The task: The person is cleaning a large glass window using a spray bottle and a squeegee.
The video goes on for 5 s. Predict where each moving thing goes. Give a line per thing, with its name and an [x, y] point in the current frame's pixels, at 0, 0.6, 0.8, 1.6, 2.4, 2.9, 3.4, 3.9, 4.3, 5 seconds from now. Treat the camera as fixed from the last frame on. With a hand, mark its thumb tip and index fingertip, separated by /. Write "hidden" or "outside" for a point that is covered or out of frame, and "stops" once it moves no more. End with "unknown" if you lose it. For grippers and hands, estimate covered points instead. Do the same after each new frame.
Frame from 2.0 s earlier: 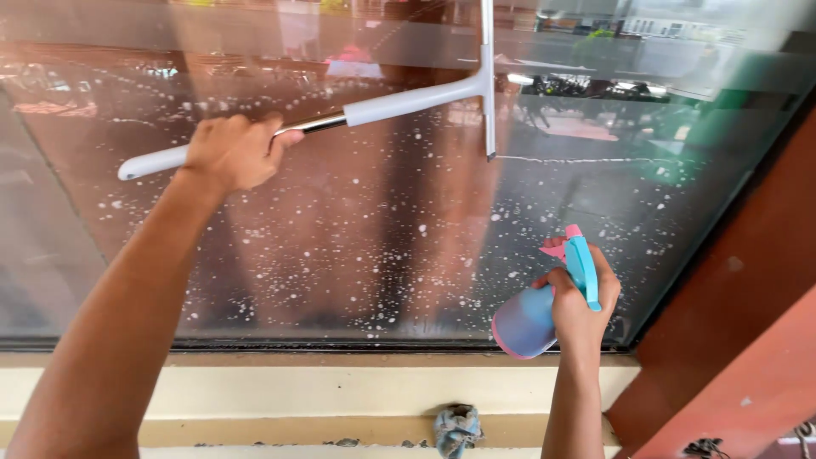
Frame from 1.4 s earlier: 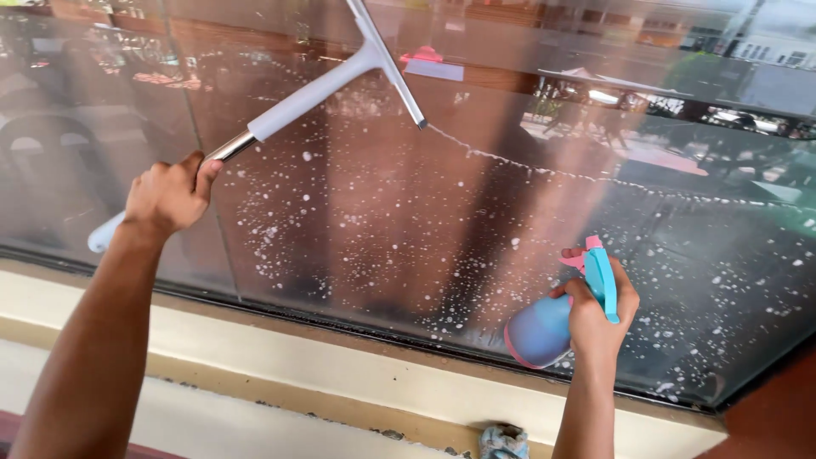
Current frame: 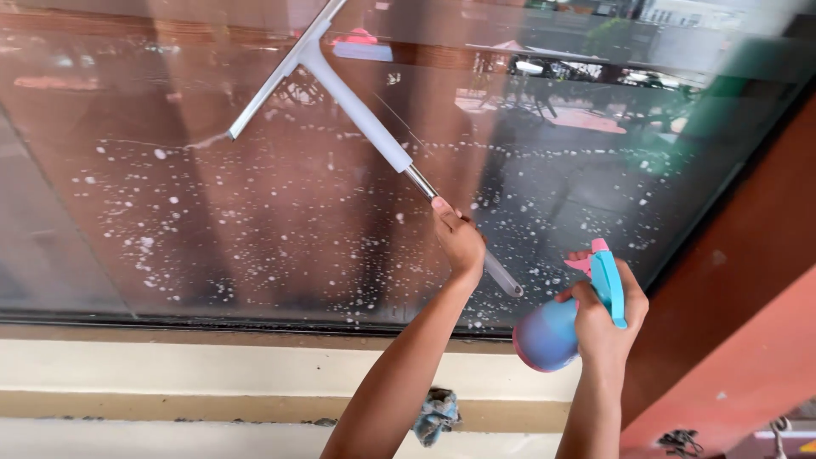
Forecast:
white squeegee with metal shaft: [380, 138] [515, 156] [547, 168] [531, 188] [312, 178] [184, 205] [144, 241] [121, 213] [255, 212] [443, 249]
blue and pink spray bottle: [567, 317] [657, 344] [686, 347] [652, 346] [499, 298] [452, 296] [430, 295] [445, 300] [507, 313] [613, 351]
left hand: [432, 200]/[460, 216] [549, 237]/[564, 254] [562, 251]/[570, 266] [457, 199]/[438, 197] [230, 195]/[203, 193] [99, 242]/[65, 245] [114, 316]/[116, 339] [176, 262]/[216, 278] [309, 256]/[345, 263] [473, 309]/[492, 329]
right hand: [581, 297]/[578, 259] [680, 323]/[681, 281] [712, 327]/[715, 281] [675, 323]/[677, 283] [516, 277]/[513, 240] [465, 274]/[463, 236] [443, 275]/[437, 236] [457, 278]/[449, 238] [519, 293]/[514, 252] [632, 326]/[632, 285]

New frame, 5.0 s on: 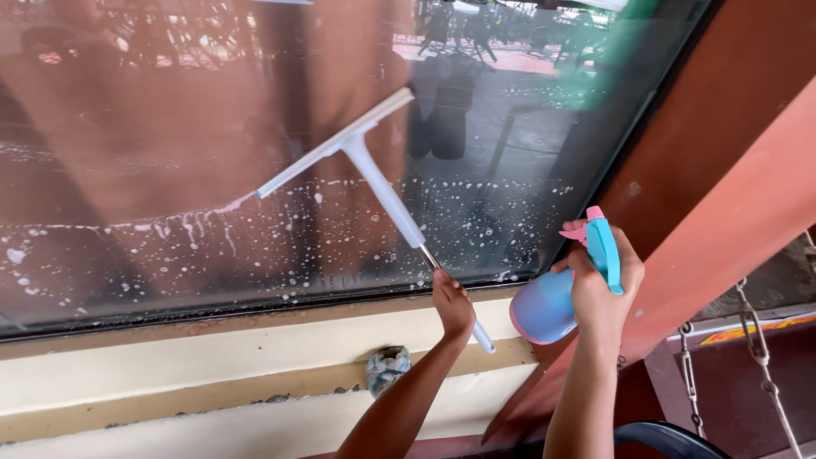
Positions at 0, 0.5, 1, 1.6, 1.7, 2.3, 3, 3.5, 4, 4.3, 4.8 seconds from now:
white squeegee with metal shaft: [399, 214] [518, 229] [481, 223] [348, 224] [317, 226] [122, 271] [1, 316] [108, 256] [285, 256] [366, 266] [444, 284]
blue and pink spray bottle: [562, 289] [593, 303] [573, 306] [496, 304] [477, 302] [398, 303] [378, 307] [437, 310] [526, 314] [580, 330] [660, 362]
left hand: [434, 269]/[454, 285] [477, 271]/[461, 279] [422, 235]/[401, 239] [279, 242]/[254, 236] [246, 247]/[215, 247] [34, 327]/outside [36, 394]/[76, 418] [175, 290]/[222, 290] [336, 288]/[373, 292] [413, 302]/[446, 311] [483, 333]/[509, 350]
right hand: [578, 266]/[576, 228] [612, 281]/[608, 243] [587, 283]/[583, 252] [506, 282]/[499, 251] [486, 280]/[478, 250] [404, 279]/[394, 250] [382, 282]/[370, 255] [443, 289]/[430, 258] [537, 291]/[527, 259] [591, 306]/[583, 274] [672, 340]/[661, 302]

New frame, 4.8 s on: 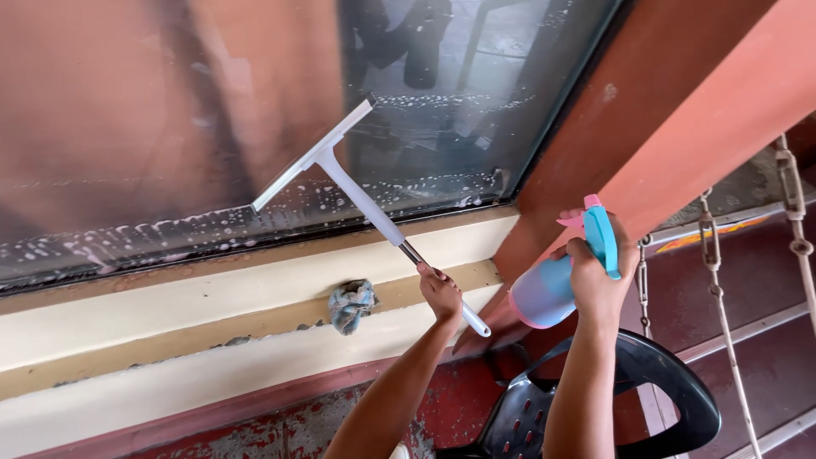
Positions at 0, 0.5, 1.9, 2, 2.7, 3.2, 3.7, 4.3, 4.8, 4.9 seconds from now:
white squeegee with metal shaft: [376, 217] [441, 223] [185, 288] [108, 269] hidden hidden outside outside [64, 329] [69, 333]
blue and pink spray bottle: [561, 275] [596, 298] [344, 281] [315, 290] [224, 313] [194, 301] [189, 308] [179, 324] [196, 330] [201, 336]
left hand: [417, 263]/[443, 278] [457, 281]/[469, 298] [164, 395]/[166, 378] [89, 389]/[86, 367] outside outside outside outside [94, 411]/[62, 387] [98, 412]/[70, 388]
right hand: [574, 253]/[566, 216] [610, 278]/[610, 238] [352, 255]/[338, 225] [322, 264]/[307, 233] [232, 283]/[215, 249] [201, 272]/[179, 230] [196, 279]/[170, 240] [187, 295]/[161, 256] [205, 305]/[190, 272] [209, 312]/[193, 279]

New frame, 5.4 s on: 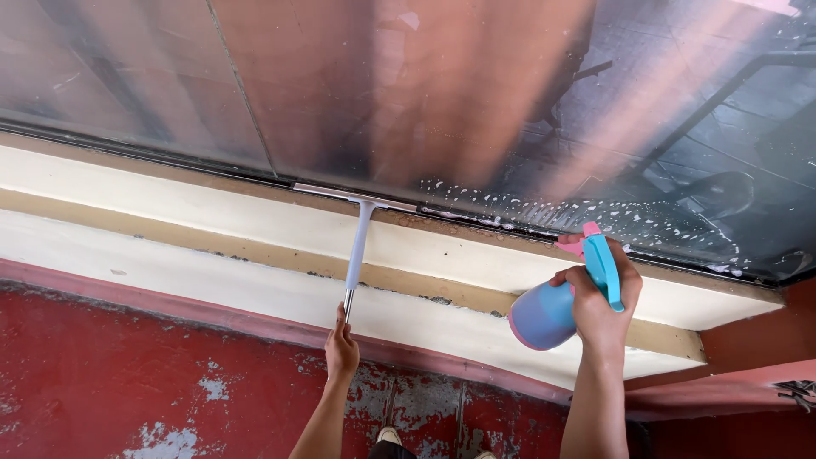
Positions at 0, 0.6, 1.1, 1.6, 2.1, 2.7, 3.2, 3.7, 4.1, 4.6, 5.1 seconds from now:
white squeegee with metal shaft: [356, 264] [393, 202] outside outside outside [489, 131] [451, 249] [448, 277] [462, 271] [558, 195] outside
blue and pink spray bottle: [560, 298] [590, 299] [683, 293] [730, 285] [707, 285] [692, 297] [684, 310] [684, 322] [701, 324] [764, 325] outside
left hand: [347, 328]/[341, 304] [385, 283]/[376, 253] [501, 54]/outside [534, 1]/outside [520, 108]/[525, 45] [483, 219]/[471, 192] [454, 313]/[441, 290] [445, 338]/[434, 318] [459, 337]/[450, 316] [544, 278]/[533, 252] [754, 157]/[769, 114]
right hand: [576, 280]/[572, 242] [608, 279]/[605, 239] [700, 271]/[698, 228] [750, 264]/[747, 221] [724, 265]/[721, 224] [707, 279]/[702, 241] [695, 292]/[691, 254] [701, 303]/[696, 263] [718, 304]/[714, 263] [786, 306]/[782, 263] outside

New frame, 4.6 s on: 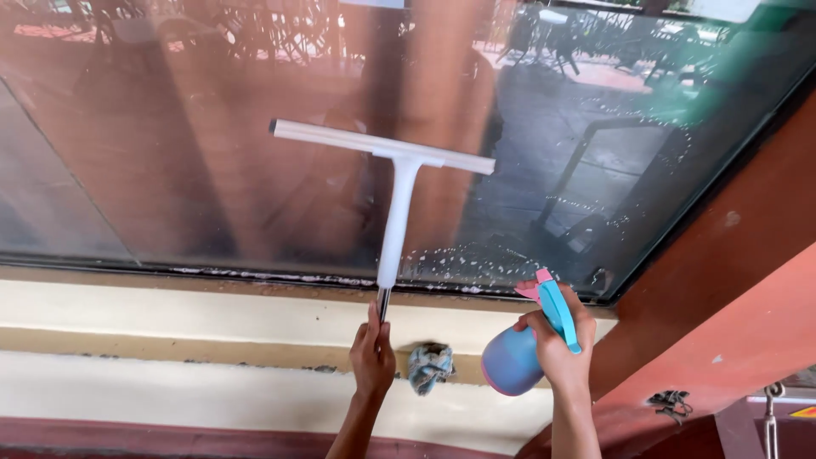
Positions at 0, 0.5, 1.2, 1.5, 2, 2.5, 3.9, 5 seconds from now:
white squeegee with metal shaft: [391, 251] [514, 87] outside [534, 41] [469, 204] [454, 306] [460, 350] outside
blue and pink spray bottle: [525, 344] [611, 334] [707, 321] [684, 318] [657, 336] [655, 352] [671, 370] outside
left hand: [389, 328]/[375, 305] [483, 210]/[474, 178] [529, 110]/[526, 63] [513, 164]/[506, 125] [474, 281]/[460, 257] [461, 375]/[447, 350] [462, 403]/[457, 385] [684, 117]/[697, 73]
right hand: [537, 325]/[529, 290] [629, 323]/[620, 280] [716, 302]/[706, 262] [694, 302]/[683, 265] [667, 318]/[653, 280] [661, 334]/[647, 301] [681, 348]/[664, 315] outside

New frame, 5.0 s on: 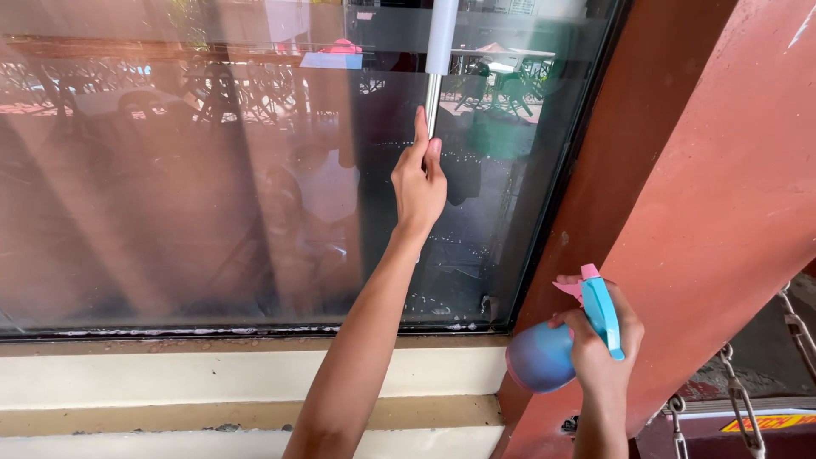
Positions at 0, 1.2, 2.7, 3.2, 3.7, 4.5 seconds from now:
white squeegee with metal shaft: [441, 38] [419, 202] [417, 392] [410, 391] [418, 366] [489, 94]
blue and pink spray bottle: [557, 340] [535, 360] [529, 400] [499, 437] [515, 447] [609, 412]
left hand: [434, 148]/[422, 114] [419, 279]/[407, 256] outside/[409, 440] outside/[401, 443] [415, 449]/[407, 420] [479, 201]/[469, 169]
right hand: [576, 327]/[567, 283] [530, 341]/[526, 318] [538, 383]/[527, 351] [514, 418]/[501, 379] [529, 425]/[515, 385] [624, 390]/[609, 344]

